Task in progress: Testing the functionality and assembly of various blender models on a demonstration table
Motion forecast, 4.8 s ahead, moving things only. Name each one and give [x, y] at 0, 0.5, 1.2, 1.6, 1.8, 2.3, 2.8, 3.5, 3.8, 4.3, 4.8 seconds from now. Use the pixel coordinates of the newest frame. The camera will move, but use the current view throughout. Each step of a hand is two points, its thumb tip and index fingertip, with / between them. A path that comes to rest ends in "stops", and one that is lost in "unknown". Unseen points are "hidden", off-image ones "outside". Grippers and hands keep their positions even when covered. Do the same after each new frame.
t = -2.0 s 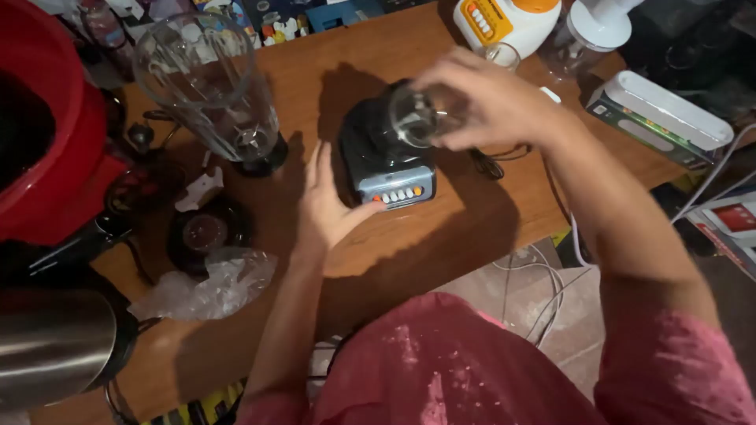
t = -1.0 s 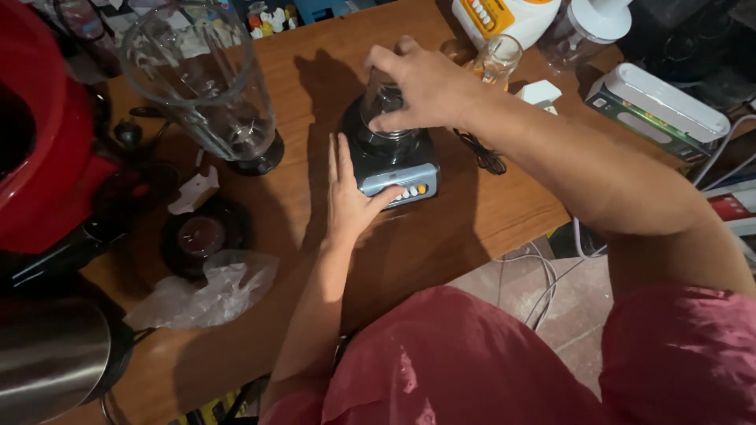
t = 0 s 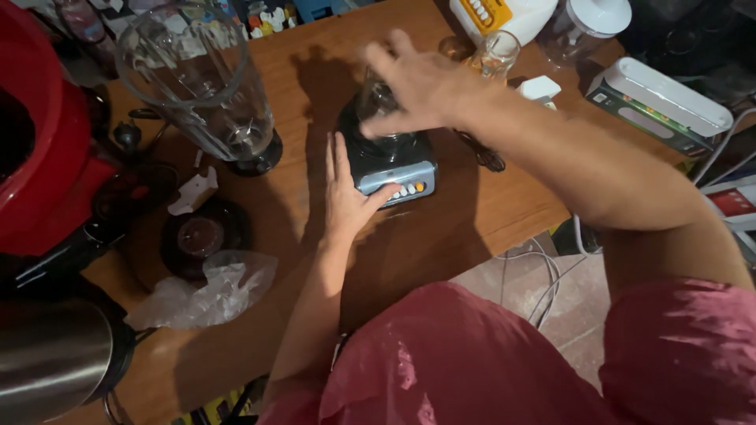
left hand: [399, 186]/[337, 133] [397, 185]/[336, 134] [397, 186]/[337, 134] [398, 185]/[337, 133] [398, 186]/[338, 134] [395, 184]/[337, 135] [395, 183]/[337, 135] [398, 185]/[335, 134] [395, 181]/[339, 135] [386, 189]/[312, 145] [441, 203]/[423, 156]
right hand: [364, 138]/[368, 64] [369, 122]/[364, 84] [370, 127]/[361, 81] [356, 111]/[371, 68] [352, 109]/[372, 60] [366, 122]/[361, 92] [358, 99]/[360, 78] [364, 138]/[355, 95] [355, 100]/[356, 86] [434, 145]/[427, 93] [449, 209]/[443, 199]

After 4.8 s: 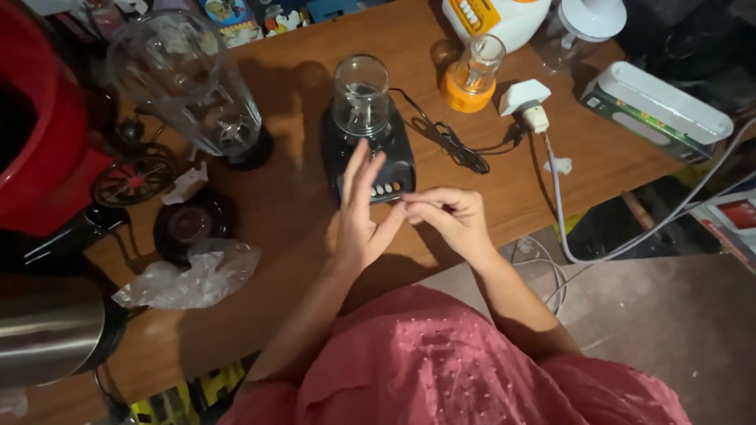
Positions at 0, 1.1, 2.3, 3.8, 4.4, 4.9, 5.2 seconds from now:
left hand: [402, 199]/[382, 153] [389, 135]/[340, 85] [385, 142]/[320, 79] [384, 164]/[319, 107] [376, 166]/[315, 116] stops
right hand: [411, 205]/[406, 196] [390, 189]/[413, 138] [396, 183]/[414, 145] [389, 155]/[431, 89] [335, 120]/[369, 71] [350, 129]/[351, 61] [344, 124]/[361, 58]

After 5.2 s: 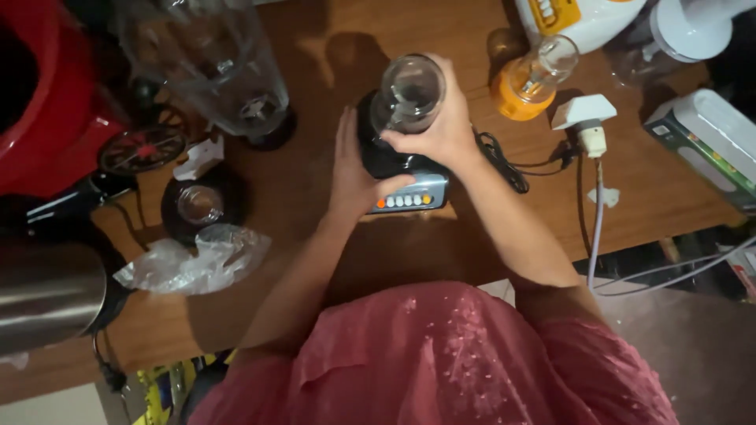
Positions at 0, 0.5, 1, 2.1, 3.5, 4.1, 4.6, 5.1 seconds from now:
black power plug with cord: [568, 153] [568, 153] [568, 153] [565, 162] [644, 143] [633, 145] [625, 144] [621, 146]
white multi-socket adapter: [584, 112] [584, 112] [584, 112] [592, 114] [644, 152] [635, 163] [631, 159] [628, 161]
left hand: [411, 180]/[353, 111] [413, 179]/[353, 108] [410, 175]/[351, 111] [544, 204]/[559, 161] [666, 150]/[652, 136] [661, 161]/[648, 140] [649, 162]/[642, 141] [651, 162]/[640, 141]
right hand: [384, 131]/[418, 59] [379, 131]/[418, 61] [371, 120]/[431, 69] [567, 125]/[629, 114] [621, 196]/[689, 117] [618, 206]/[672, 125] [610, 201]/[671, 122] [607, 198]/[668, 127]

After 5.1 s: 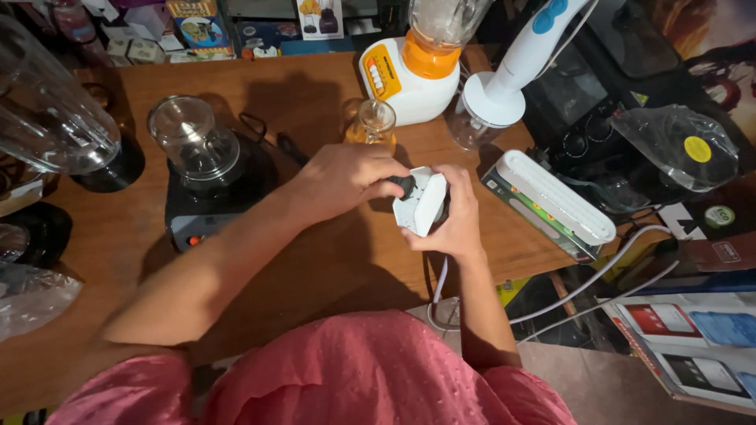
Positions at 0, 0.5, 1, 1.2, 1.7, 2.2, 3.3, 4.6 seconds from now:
black power plug with cord: [403, 185] [394, 184] [382, 189] stops
white multi-socket adapter: [421, 201] [410, 199] [405, 200] [398, 200] [394, 209] stops
left hand: [406, 194]/[402, 177] [386, 195]/[375, 179] [389, 231]/[385, 209] [346, 268]/[339, 253] [145, 245]/[137, 229] [165, 255]/[158, 218] [174, 236]/[158, 199] [145, 216]/[152, 177]
right hand: [399, 234]/[435, 168] [396, 229]/[420, 167] [393, 231]/[414, 171] [388, 226]/[410, 172] [298, 242]/[319, 210] [243, 240]/[276, 213] [243, 240]/[266, 213] [225, 238]/[254, 214]

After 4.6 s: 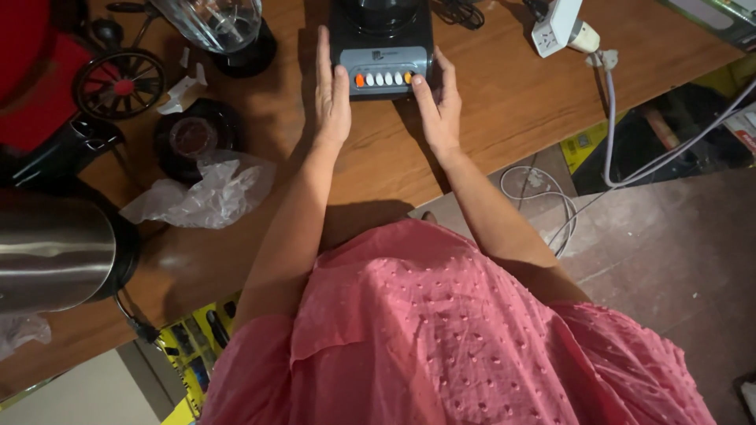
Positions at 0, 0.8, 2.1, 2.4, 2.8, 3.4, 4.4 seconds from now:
left hand: [337, 69]/[323, 30] [336, 70]/[322, 32] [336, 71]/[322, 34] [338, 69]/[321, 33] [328, 60]/[320, 21] [387, 65]/[335, 4] [337, 37]/[330, 0]
right hand: [418, 78]/[434, 49] [414, 79]/[431, 50] [410, 78]/[430, 50] [414, 77]/[431, 50] [449, 37]/[466, 0] [417, 27]/outside [410, 74]/[440, 31]

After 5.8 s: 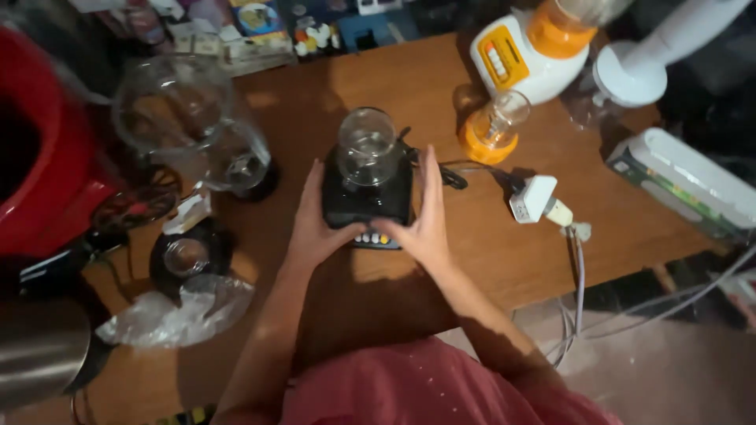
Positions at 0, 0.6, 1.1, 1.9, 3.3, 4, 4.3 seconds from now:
black power plug with cord: [509, 183] [509, 183] [509, 183] [509, 183] [520, 242] [516, 165] [515, 136]
white multi-socket adapter: [533, 198] [533, 198] [533, 198] [533, 198] [535, 231] [548, 149] [543, 133]
grey extension cable with cream socket: [581, 272] [581, 272] [581, 272] [581, 272] [578, 293] [631, 183] [626, 154]
left hand: [367, 229]/[319, 164] [374, 226]/[322, 165] [382, 217]/[321, 144] [375, 225]/[318, 160] [542, 260]/[563, 211] [552, 216]/[574, 167] [528, 217]/[540, 170]
right hand: [372, 223]/[431, 151] [428, 145]/[429, 126] [418, 172]/[438, 133] [409, 240]/[461, 168] [573, 323]/[573, 330] [627, 220]/[634, 210] [623, 187]/[628, 177]

